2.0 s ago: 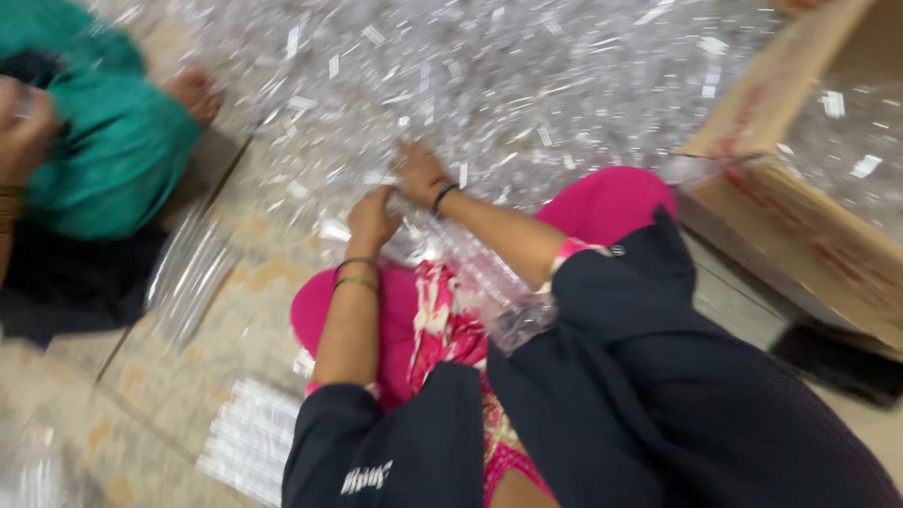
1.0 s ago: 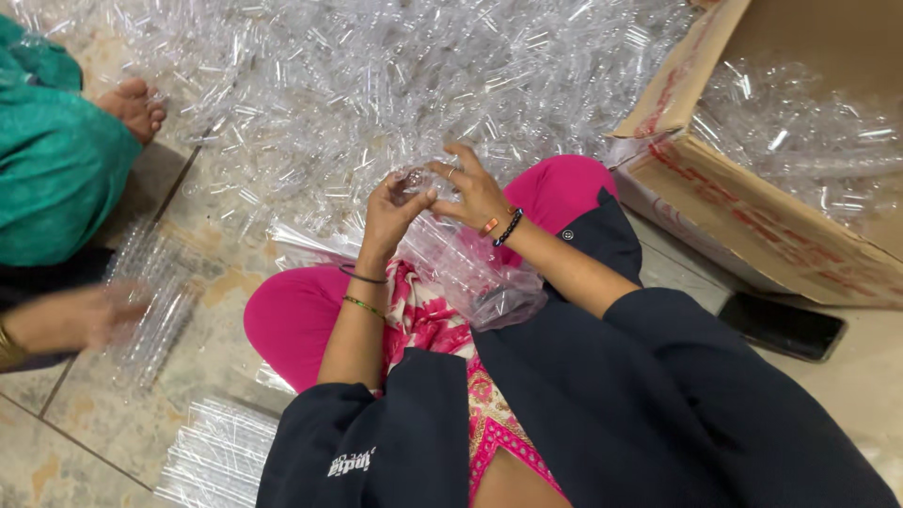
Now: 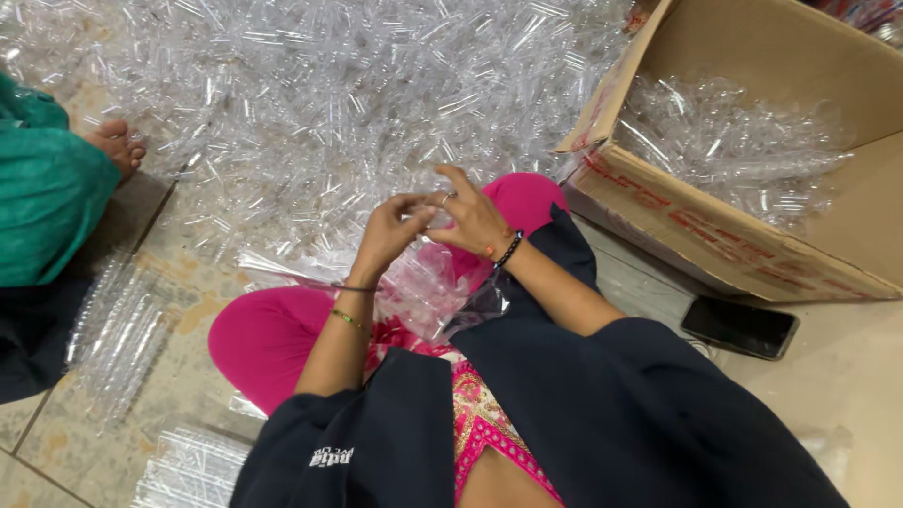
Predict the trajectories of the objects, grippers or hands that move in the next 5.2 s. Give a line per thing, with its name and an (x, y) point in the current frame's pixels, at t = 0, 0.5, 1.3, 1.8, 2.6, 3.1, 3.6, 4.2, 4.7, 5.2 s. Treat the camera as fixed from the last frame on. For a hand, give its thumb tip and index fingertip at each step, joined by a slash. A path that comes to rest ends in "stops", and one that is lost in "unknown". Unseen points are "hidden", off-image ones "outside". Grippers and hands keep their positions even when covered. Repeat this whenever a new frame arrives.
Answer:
stack of clear plastic caps: (427, 212) (359, 213) (377, 214) (405, 253) (345, 175) (355, 193) (376, 190) (352, 191) (363, 189) (318, 187)
left hand: (428, 210)/(422, 200) (345, 201)/(353, 198) (380, 241)/(357, 227) (425, 277)/(385, 213) (331, 172)/(333, 164) (364, 198)/(350, 183) (387, 208)/(375, 185) (356, 191)/(339, 174) (385, 215)/(359, 167) (303, 173)/(308, 157)
right hand: (430, 230)/(430, 196) (439, 193)/(449, 170) (405, 217)/(408, 182) (410, 283)/(404, 243) (357, 166)/(359, 169) (375, 179)/(371, 163) (393, 178)/(390, 157) (386, 172)/(384, 185) (374, 191)/(374, 180) (311, 118)/(319, 73)

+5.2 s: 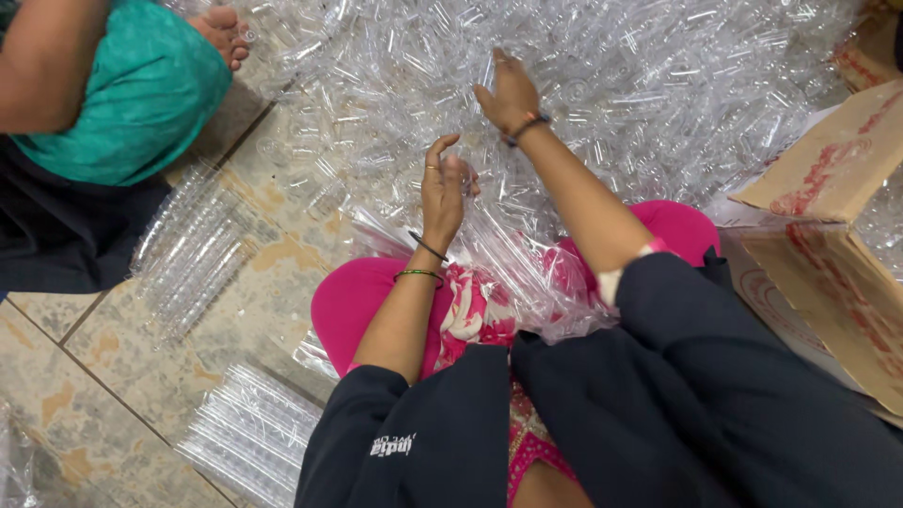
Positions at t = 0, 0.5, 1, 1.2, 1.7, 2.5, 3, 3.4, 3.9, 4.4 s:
stack of clear plastic caps: (463, 172) (495, 174) (610, 238) (582, 259) (544, 266) (538, 253) (521, 261) (520, 283) (561, 231) (511, 256)
left hand: (457, 155)/(457, 132) (490, 182)/(496, 160) (536, 317)/(530, 289) (563, 240)/(567, 210) (536, 252)/(548, 237) (523, 280)/(488, 228) (516, 246)/(527, 232) (504, 246)/(526, 239) (530, 277)/(494, 214) (499, 240)/(509, 219)
right hand: (464, 82)/(490, 30) (516, 90)/(537, 46) (625, 245)/(622, 208) (578, 277)/(595, 242) (557, 280)/(540, 260) (552, 245)/(547, 215) (522, 279)/(520, 237) (540, 276)/(512, 277) (575, 208)/(566, 191) (517, 271)/(504, 233)

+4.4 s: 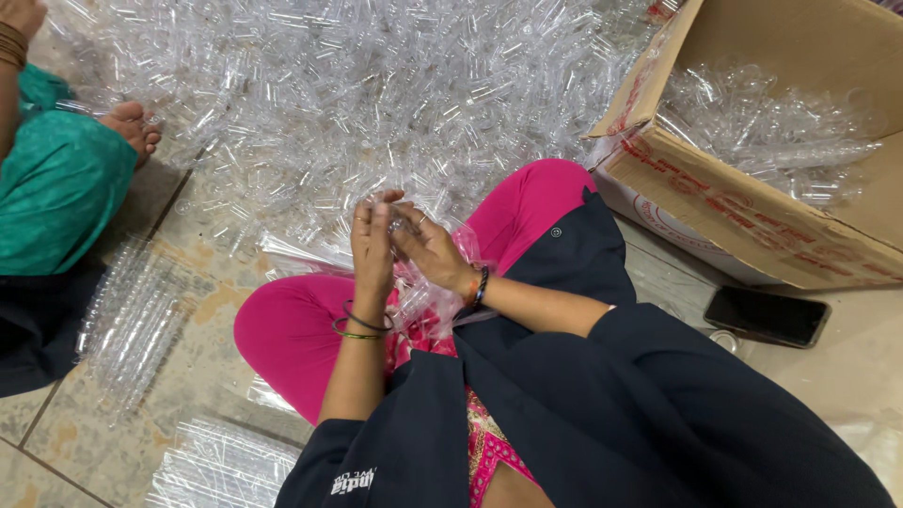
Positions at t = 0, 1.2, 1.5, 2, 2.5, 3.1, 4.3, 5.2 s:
stack of clear plastic caps: (395, 223) (402, 188) (422, 193) (434, 188) (429, 177) (411, 225) (435, 220) (424, 199)
left hand: (376, 209)/(389, 193) (398, 209)/(354, 181) (403, 172)/(414, 154) (419, 173)/(437, 163) (395, 210)/(401, 194) (381, 199)/(406, 193) (406, 198)/(428, 188) (398, 233)/(370, 192)
right hand: (398, 231)/(385, 205) (407, 206)/(410, 166) (446, 202)/(421, 188) (438, 206)/(428, 181) (426, 168)/(418, 151) (431, 219)/(407, 235) (452, 198)/(423, 224) (425, 194)/(423, 167)

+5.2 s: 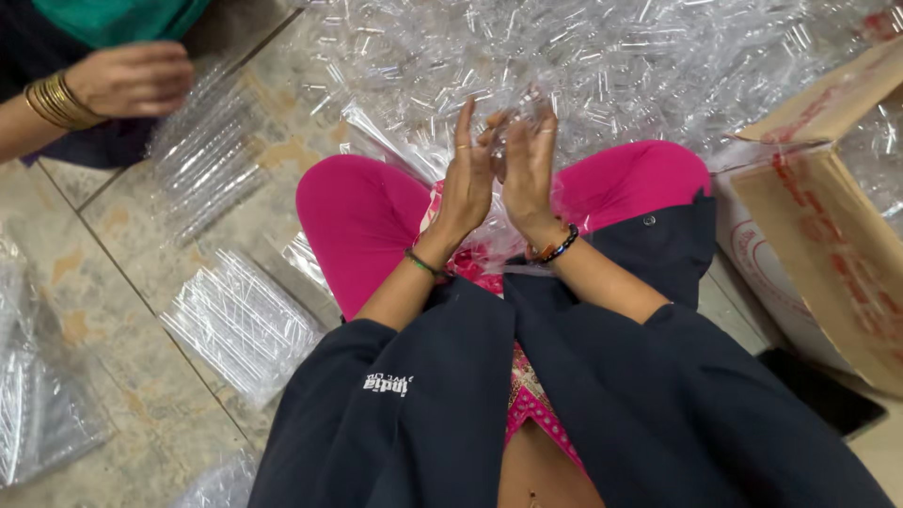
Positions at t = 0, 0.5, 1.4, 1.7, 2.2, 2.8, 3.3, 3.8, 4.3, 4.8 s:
stack of clear plastic caps: (516, 130) (495, 163) (510, 169) (489, 185) (437, 145) (477, 168) (500, 164) (515, 152) (523, 138) (425, 124)
left hand: (480, 153)/(465, 100) (470, 129)/(493, 116) (456, 208)/(443, 169) (493, 240)/(495, 183) (425, 139)/(427, 112) (454, 223)/(436, 174) (442, 193)/(456, 187) (444, 168)/(476, 186) (438, 163)/(468, 146) (452, 188)/(432, 159)
right hand: (519, 125)/(527, 96) (520, 150)/(481, 163) (570, 173)/(572, 139) (494, 181)/(501, 169) (533, 112)/(552, 99) (518, 137)/(516, 134) (550, 129)/(550, 122) (528, 155)/(588, 100) (498, 188)/(583, 102) (558, 26)/outside

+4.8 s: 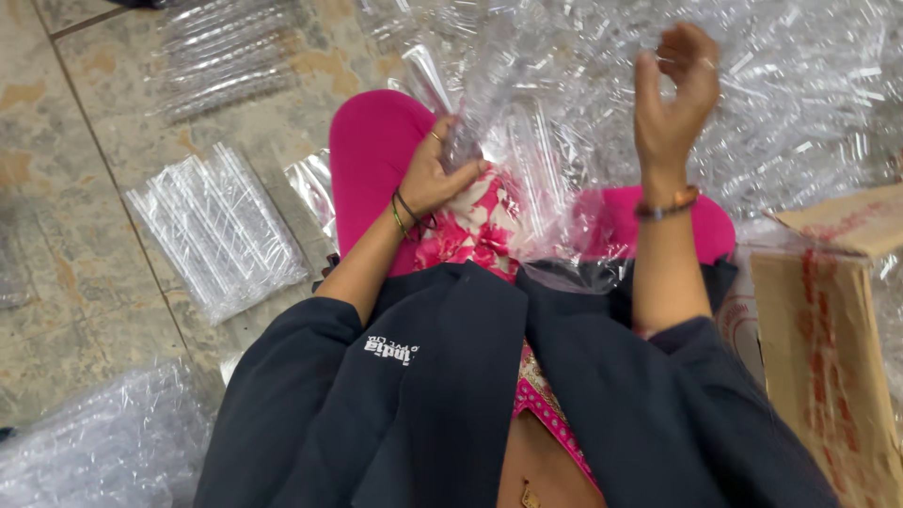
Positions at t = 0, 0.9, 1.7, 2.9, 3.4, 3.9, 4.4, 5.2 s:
stack of clear plastic caps: (480, 92) (551, 86) (606, 175) (662, 306) (639, 267) (627, 249) hidden hidden
clear plastic bag of stacked caps: (553, 212) (553, 212) (553, 212) (608, 246) (609, 243) (608, 242) (565, 243) (557, 245)
left hand: (484, 163)/(473, 128) (587, 99)/(542, 32) (514, 211)/(505, 174) (644, 160)/(648, 191) (729, 324)/(730, 303) (752, 354)/(763, 342) (659, 322)/(662, 329) (558, 167)/(559, 153)
right hand: (641, 51)/(677, 18) (558, 118)/(578, 92) (701, 168)/(730, 141) (663, 367)/(686, 333) (660, 333)/(646, 314) (657, 283)/(672, 262) (596, 336)/(600, 315) (625, 126)/(648, 134)

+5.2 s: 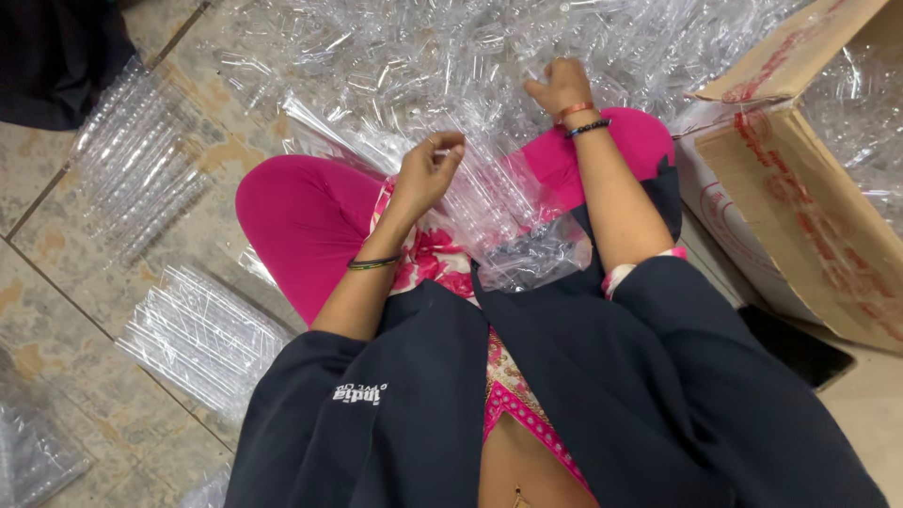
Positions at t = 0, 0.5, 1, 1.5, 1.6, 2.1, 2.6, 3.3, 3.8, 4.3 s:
stack of clear plastic caps: (449, 144) (418, 110) (441, 123) (479, 175) (485, 165) (505, 186) (492, 211) (468, 177) (485, 177) (487, 201)
left hand: (463, 148)/(462, 134) (427, 101)/(411, 76) (454, 149)/(443, 94) (481, 198)/(473, 142) (478, 197)/(469, 141) (490, 229)/(478, 172) (472, 195)/(463, 187) (425, 145)/(439, 115) (440, 165)/(450, 105) (437, 185)/(444, 171)
right hand: (517, 76)/(545, 73) (493, 86)/(496, 43) (522, 59)/(526, 64) (509, 166)/(503, 168) (535, 146)/(530, 142) (531, 157)/(532, 128) (508, 236)/(523, 206) (503, 225)/(515, 169) (531, 190)/(508, 172) (520, 215)/(503, 184)

